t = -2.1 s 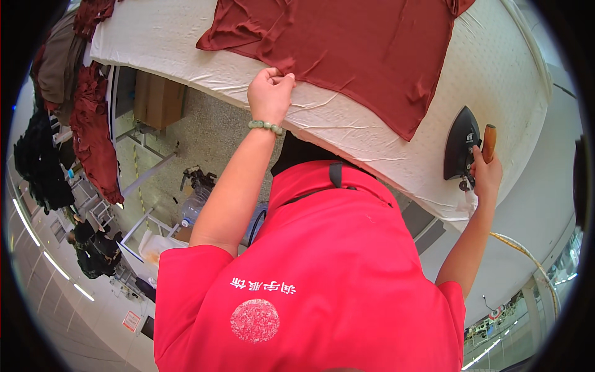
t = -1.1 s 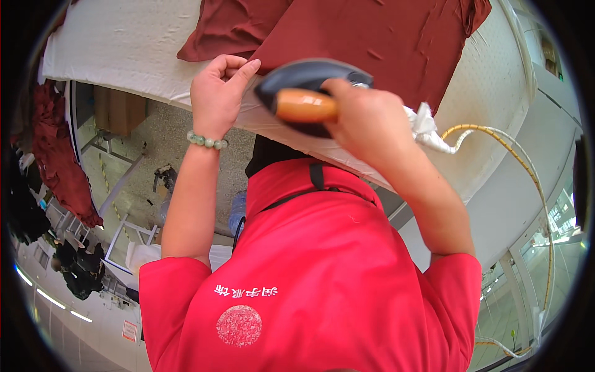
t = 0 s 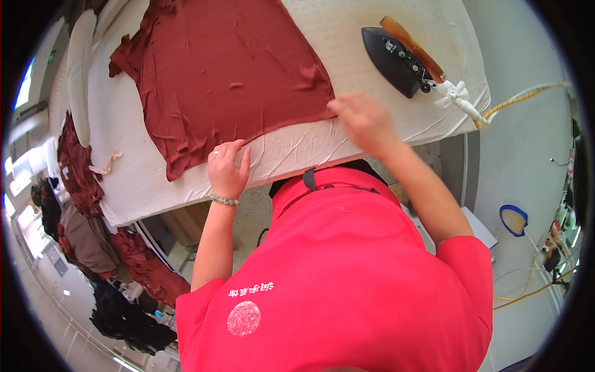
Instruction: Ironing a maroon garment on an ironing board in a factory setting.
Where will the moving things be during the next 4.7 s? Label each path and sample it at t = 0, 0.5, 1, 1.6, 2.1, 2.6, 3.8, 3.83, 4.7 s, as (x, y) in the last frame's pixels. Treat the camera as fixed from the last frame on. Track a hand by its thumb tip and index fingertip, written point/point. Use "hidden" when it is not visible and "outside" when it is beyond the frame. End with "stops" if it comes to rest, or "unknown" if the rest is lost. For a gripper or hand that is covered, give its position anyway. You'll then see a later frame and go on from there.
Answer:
maroon short-sleeved shirt: (223, 70) (230, 66) (233, 64) (234, 62) (241, 56) (233, 41) (240, 69) (240, 70) (231, 79)
black steam iron with wooden handle: (402, 60) (402, 60) (402, 60) (402, 60) (402, 60) (402, 60) (310, 28) (307, 22) (264, 24)
left hand: (248, 151)/(241, 140) outside outside outside outside (319, 108)/(328, 83) outside outside (300, 216)/(311, 217)
right hand: (350, 108)/(341, 98) (346, 122)/(342, 112) (344, 120)/(346, 117) (339, 123)/(338, 130) (347, 119)/(351, 127) (375, 92)/(385, 85) (318, 26)/(334, 27) (314, 18)/(330, 21) (254, 12)/(272, 7)

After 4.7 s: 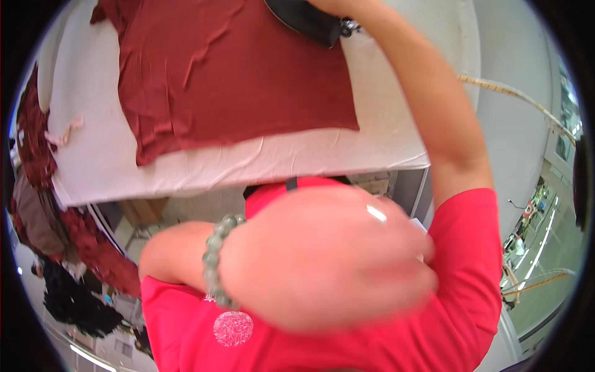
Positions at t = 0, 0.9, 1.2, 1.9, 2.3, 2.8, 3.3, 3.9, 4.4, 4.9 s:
maroon short-sleeved shirt: (228, 56) (228, 56) (228, 56) (221, 34) (227, 29) (208, 50) (200, 61) (198, 62) (211, 47) (201, 54)
black steam iron with wooden handle: (307, 13) (403, 105) (370, 124) (408, 95) (417, 102) stops
left hand: (376, 268)/(382, 268) (358, 200)/(371, 173) (325, 150)/(325, 124) (151, 142)/(135, 132) (140, 149)/(138, 154) (148, 160)/(150, 162) (110, 103)/(113, 96) (133, 30)/(140, 30) (128, 1)/(130, 3) (127, 33)/(129, 30)
right hand: outside (407, 100)/(411, 101) (373, 122)/(388, 106) (413, 86)/(418, 89) (351, 110)/(365, 104) (201, 172)/(202, 171) (171, 162)/(173, 163) (156, 174)/(156, 179) (199, 158)/(200, 157) (190, 169)/(189, 167)

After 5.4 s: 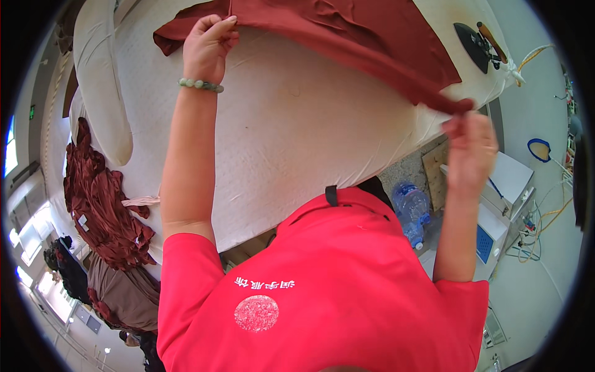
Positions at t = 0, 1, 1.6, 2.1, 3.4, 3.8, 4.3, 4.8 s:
maroon short-sleeved shirt: (349, 26) (343, 48) (347, 51) (354, 59) (336, 41) (336, 41) (336, 42) (334, 28)
black steam iron with wooden handle: (478, 46) (478, 46) (478, 46) (478, 46) (469, 43) (469, 50) (337, 143) (278, 86)
left hand: (228, 24)/(223, 25) (286, 104)/(242, 66) unknown
right hand: (425, 120)/(419, 120) (293, 86)/(272, 68) (316, 77)/(301, 53) (342, 124)/(328, 102) (474, 38)/(481, 27) (477, 46)/(479, 52) (336, 158)/(349, 127) (264, 85)/(287, 64)

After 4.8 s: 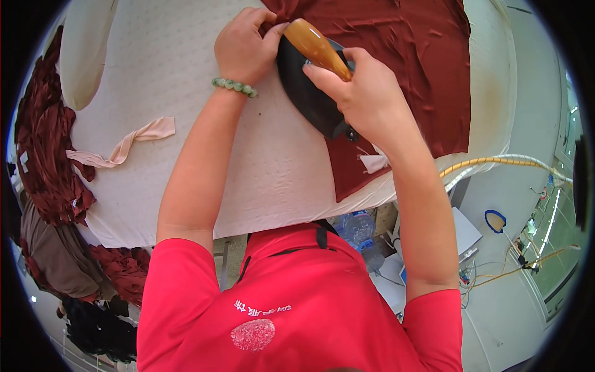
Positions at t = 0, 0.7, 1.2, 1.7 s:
maroon short-sleeved shirt: (404, 56) (386, 107) (401, 101) (401, 101)
black steam iron with wooden handle: (316, 82) (390, 219) (355, 194) (339, 138)
left hand: (286, 26)/(273, 22) (282, 24)/(268, 18) (323, 117)/(333, 94) (310, 62)/(316, 34)
right hand: (316, 78)/(344, 65) (383, 244)/(405, 213) (347, 218)/(374, 189) (334, 155)/(359, 136)

